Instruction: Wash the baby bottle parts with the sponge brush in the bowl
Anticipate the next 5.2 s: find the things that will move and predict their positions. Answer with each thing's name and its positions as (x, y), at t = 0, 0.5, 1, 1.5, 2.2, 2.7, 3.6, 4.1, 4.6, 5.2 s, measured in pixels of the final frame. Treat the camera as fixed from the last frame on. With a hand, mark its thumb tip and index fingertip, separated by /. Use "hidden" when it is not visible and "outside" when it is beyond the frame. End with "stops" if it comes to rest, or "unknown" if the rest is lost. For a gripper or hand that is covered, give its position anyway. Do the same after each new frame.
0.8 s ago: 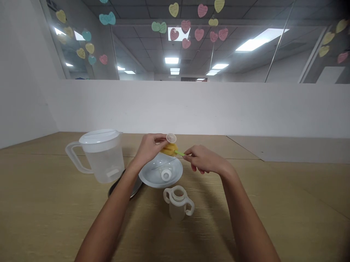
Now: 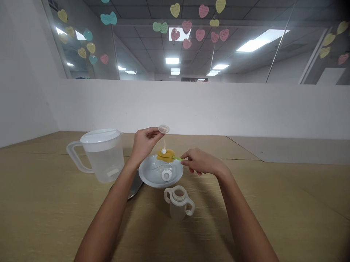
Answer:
yellow sponge brush with green handle: (168, 156) (169, 155) (173, 155) (173, 155) (169, 156) (173, 156) (188, 146) stops
bottle straw with white disc and weighted ball: (164, 140) (154, 142) (154, 142) (153, 141) (168, 141) (176, 146) (132, 166) (127, 181) stops
left hand: (166, 134)/(164, 132) (155, 134)/(152, 133) (157, 134)/(147, 135) (155, 133)/(147, 134) (170, 142)/(164, 142) (177, 148)/(173, 146) (132, 166)/(135, 164) (135, 177)/(134, 175) (135, 165)/(135, 161) (159, 167)/(164, 164)
right hand: (184, 164)/(187, 170) (187, 163)/(187, 170) (191, 163)/(187, 164) (193, 163)/(187, 163) (188, 164)/(185, 170) (189, 162)/(183, 164) (204, 154)/(200, 154) (204, 153)/(201, 153) (204, 153)/(201, 152) (203, 154)/(199, 151)

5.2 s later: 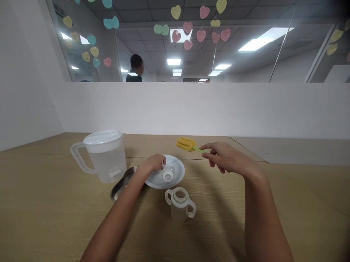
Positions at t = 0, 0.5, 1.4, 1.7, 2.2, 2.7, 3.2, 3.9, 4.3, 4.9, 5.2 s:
yellow sponge brush with green handle: (189, 146) (189, 146) (189, 148) (189, 147) (187, 147) (171, 144) (171, 142) (171, 151) (172, 142) (176, 144) (176, 149)
small clear bottle: (168, 170) (168, 170) (169, 168) (169, 169) (162, 151) (159, 143) (165, 142) (167, 152) (167, 141) (165, 144) (166, 147)
left hand: (161, 168)/(165, 165) (160, 171)/(165, 166) (163, 171)/(170, 163) (164, 172)/(169, 165) (162, 154)/(164, 146) (164, 149)/(166, 127) (173, 151)/(173, 127) (167, 140)/(163, 154) (168, 144)/(168, 133) (167, 149)/(169, 139) (168, 152)/(169, 140)
right hand: (205, 155)/(200, 152) (204, 156)/(200, 151) (204, 156)/(200, 151) (204, 157)/(200, 151) (202, 156)/(198, 151) (190, 154)/(183, 148) (190, 153)/(183, 147) (188, 155)/(182, 151) (187, 149)/(182, 147) (189, 150)/(185, 149) (190, 154)/(186, 152)

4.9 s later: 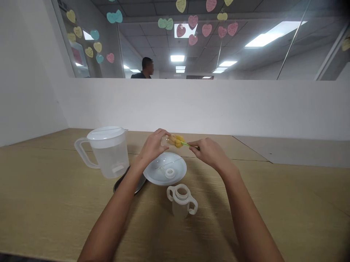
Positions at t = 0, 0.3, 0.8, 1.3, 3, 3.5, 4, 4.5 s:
yellow sponge brush with green handle: (178, 141) (179, 146) (170, 145) (174, 140) (179, 142) (180, 142) (178, 143) (175, 142)
small clear bottle: (168, 140) (169, 143) (166, 144) (166, 138) (139, 173) stops
clear silicone nipple: hidden hidden hidden hidden (162, 169) (162, 168) (161, 167) (158, 143)
left hand: (169, 145)/(172, 136) (171, 149)/(171, 137) (166, 132)/(166, 150) (166, 145)/(167, 134) unknown

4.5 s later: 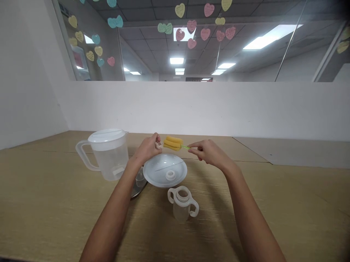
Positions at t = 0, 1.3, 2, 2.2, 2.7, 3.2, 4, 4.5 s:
clear silicone nipple: (159, 145) (159, 137) (163, 142) (162, 143) (162, 142) (164, 143) (168, 144) (164, 141)
left hand: (160, 150)/(161, 143) (162, 142)/(159, 132) (166, 141)/(163, 145) (166, 141)/(157, 149) (165, 138)/(155, 150) unknown

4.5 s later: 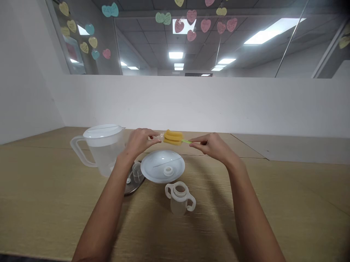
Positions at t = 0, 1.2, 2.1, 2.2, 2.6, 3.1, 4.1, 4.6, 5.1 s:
yellow sponge brush with green handle: (176, 138) (177, 150) (179, 147) (181, 146) (182, 145) (183, 142) (182, 150) (179, 146) (183, 145)
clear silicone nipple: (160, 137) (165, 148) (166, 146) (168, 144) (168, 141) (169, 139) (172, 148) (166, 143) (171, 141)
left hand: (161, 140)/(159, 137) (167, 155)/(166, 158) (171, 146)/(165, 158) (171, 145)/(166, 155) (173, 146)/(170, 140) (173, 143)/(174, 137) (175, 147)/(168, 156) (170, 134)/(167, 143) (174, 142)/(171, 146)
right hand: (192, 145)/(188, 144) (191, 155)/(188, 153) (192, 152)/(189, 151) (193, 150)/(191, 150) (195, 149)/(193, 150) (196, 148)/(194, 149) (195, 153)/(193, 153) (193, 150)/(191, 150) (195, 149)/(194, 150)

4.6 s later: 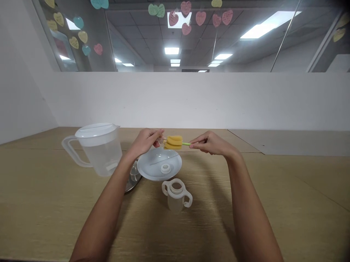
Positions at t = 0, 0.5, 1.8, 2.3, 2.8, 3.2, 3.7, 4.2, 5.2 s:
yellow sponge brush with green handle: (176, 143) (179, 142) (176, 138) (172, 137) (169, 136) (169, 138) (170, 138) (169, 138) (167, 136)
clear silicone nipple: (162, 140) (167, 138) (163, 135) (157, 133) (154, 131) (153, 133) (133, 152) (126, 161) (126, 164)
left hand: (165, 131)/(164, 141) (170, 140)/(167, 144) (168, 138)/(165, 138) (161, 136)/(158, 136) (157, 133)/(151, 135) (157, 134)/(153, 137) (133, 153)/(128, 153) (129, 162)/(127, 161) (129, 164)/(127, 163)
right hand: (189, 147)/(188, 147) (192, 146)/(190, 147) (189, 143)/(187, 144) (185, 144)/(183, 144) (183, 144)/(181, 146) (183, 144)/(180, 145) (184, 143)/(185, 148) (184, 144)/(183, 147) (183, 142)/(181, 146)

